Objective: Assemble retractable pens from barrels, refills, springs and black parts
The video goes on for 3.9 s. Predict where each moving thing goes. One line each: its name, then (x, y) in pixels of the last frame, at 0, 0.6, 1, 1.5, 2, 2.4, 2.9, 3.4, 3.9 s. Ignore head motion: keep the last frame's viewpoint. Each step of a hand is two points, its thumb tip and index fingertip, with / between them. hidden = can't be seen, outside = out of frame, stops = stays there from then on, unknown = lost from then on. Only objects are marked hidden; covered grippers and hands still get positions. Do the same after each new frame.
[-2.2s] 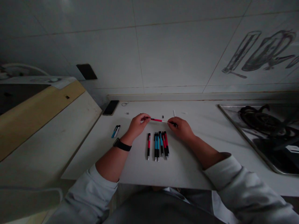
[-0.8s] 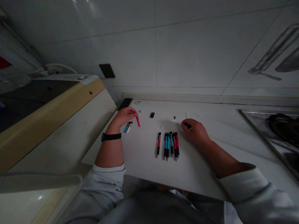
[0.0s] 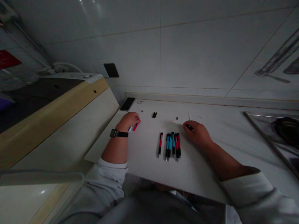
black pen grip: (189, 127) (189, 127) (189, 127) (184, 126) (175, 126) (170, 126) (167, 124) stops
white pen refill: (180, 124) (180, 124) (181, 123) (189, 117) (187, 120) (185, 122) (196, 114) (192, 121) (191, 120)
left hand: (139, 122)/(139, 121) (136, 123)/(136, 123) (137, 121)/(136, 121) (175, 124)/(174, 122) (177, 128)/(177, 124) (175, 127)/(176, 127) (172, 125)/(173, 126) stops
right hand: (184, 127)/(183, 127) (184, 127)/(182, 127) (184, 125)/(182, 126) (186, 121)/(185, 122) (184, 122)/(184, 123) (183, 123)/(183, 123) (196, 119)/(196, 116) (194, 120)/(193, 118) (193, 122)/(191, 121)

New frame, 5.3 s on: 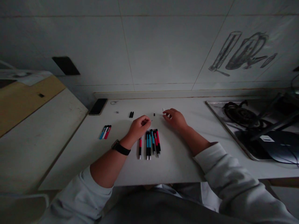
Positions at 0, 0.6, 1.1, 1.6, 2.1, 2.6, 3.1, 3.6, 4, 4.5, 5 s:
black pen grip: (144, 122) (143, 119) (137, 117) (138, 117) (138, 117) (139, 117) (149, 123) (154, 120) stops
small black pen insert: (164, 114) (154, 111) (156, 113) stops
left hand: (150, 122)/(150, 123) (149, 118)/(149, 120) (144, 114)/(144, 116) (144, 114)/(145, 116) (145, 114)/(145, 116) (145, 115)/(146, 116) (152, 125)/(153, 117) (150, 121)/(150, 121) (149, 119)/(149, 123) stops
right hand: (164, 116)/(162, 115) (157, 110)/(156, 110) (158, 113)/(156, 113) (159, 114)/(158, 113) (158, 114)/(157, 114) (158, 113)/(158, 113) (154, 121)/(154, 124) (158, 117)/(158, 122) (157, 118)/(157, 121) stops

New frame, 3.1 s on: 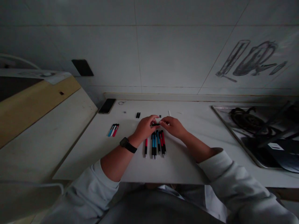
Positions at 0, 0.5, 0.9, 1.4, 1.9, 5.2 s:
silver pen tip: (151, 124) (156, 121) (156, 121) (154, 120) (155, 120) (127, 112)
left hand: (158, 126)/(159, 118) (157, 122)/(157, 122) (156, 120)/(155, 124) (155, 118)/(154, 123) (154, 118)/(154, 123) (125, 109)/(129, 108)

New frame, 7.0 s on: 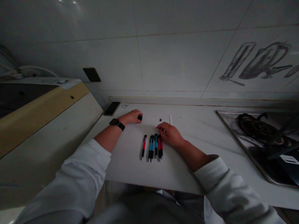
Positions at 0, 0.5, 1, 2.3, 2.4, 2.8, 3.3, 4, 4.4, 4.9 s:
small pen spring: hidden hidden hidden (193, 116) (195, 117) (198, 113) (198, 113) (196, 115) (186, 117) (185, 117)
left hand: (140, 122)/(143, 117) (141, 122)/(143, 115) (140, 122)/(143, 116) (147, 125)/(149, 124) (147, 125)/(149, 124) (147, 125)/(149, 125) (146, 125)/(149, 124) (147, 125)/(149, 124) (148, 126)/(150, 125) (148, 127)/(151, 126)
right hand: (159, 130)/(156, 129) (149, 137)/(148, 131) (147, 138)/(146, 132) (195, 113)/(192, 112) (198, 112)/(197, 112) (198, 112)/(199, 109) (199, 112)/(200, 109) (195, 113)/(197, 112) (188, 118)/(186, 117) (186, 118)/(185, 117)

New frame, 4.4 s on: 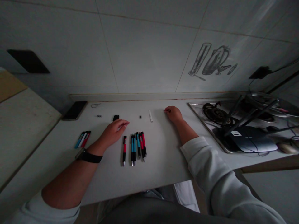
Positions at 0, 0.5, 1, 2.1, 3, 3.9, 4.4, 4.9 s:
red pen barrel: (143, 139) (143, 139) (143, 139) (145, 142) (137, 131) (132, 123) stops
black pen grip: (145, 151) (145, 151) (145, 151) (146, 153) hidden (143, 122) stops
left hand: (126, 125)/(129, 124) (127, 127)/(130, 125) (127, 127)/(130, 125) (128, 127)/(132, 125) (133, 130)/(134, 129) (126, 124)/(127, 122) stops
right hand: (166, 112)/(165, 111) (164, 112)/(163, 112) (165, 113)/(164, 110) (143, 136)/(144, 134) (139, 133)/(136, 124) (143, 124)/(141, 124) (143, 123)/(143, 120) (143, 123)/(143, 122)

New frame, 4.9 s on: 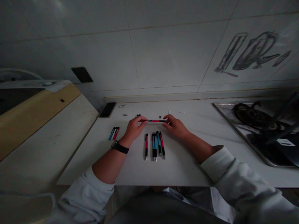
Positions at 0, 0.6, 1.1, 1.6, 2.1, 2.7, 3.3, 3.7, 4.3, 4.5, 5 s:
red pen barrel: (153, 121) (154, 122) (154, 123) (153, 122) (148, 122) (121, 115) (119, 133) stops
black pen grip: (163, 121) (162, 123) (166, 124) (169, 124) (170, 124) (170, 124) (170, 124) (170, 124) (167, 126) (165, 126) (156, 125)
white pen refill: hidden hidden hidden (162, 124) (162, 124) (162, 123) (162, 124) (162, 124) (162, 120) (162, 116) (165, 120)
left hand: (146, 122)/(147, 121) (147, 122)/(148, 121) (148, 123)/(148, 122) (147, 122)/(148, 121) (143, 120)/(145, 120) (119, 109)/(118, 107) (124, 127)/(123, 127) (122, 128)/(122, 128) (127, 125)/(126, 124) (146, 124)/(146, 122) (155, 128)/(155, 126)

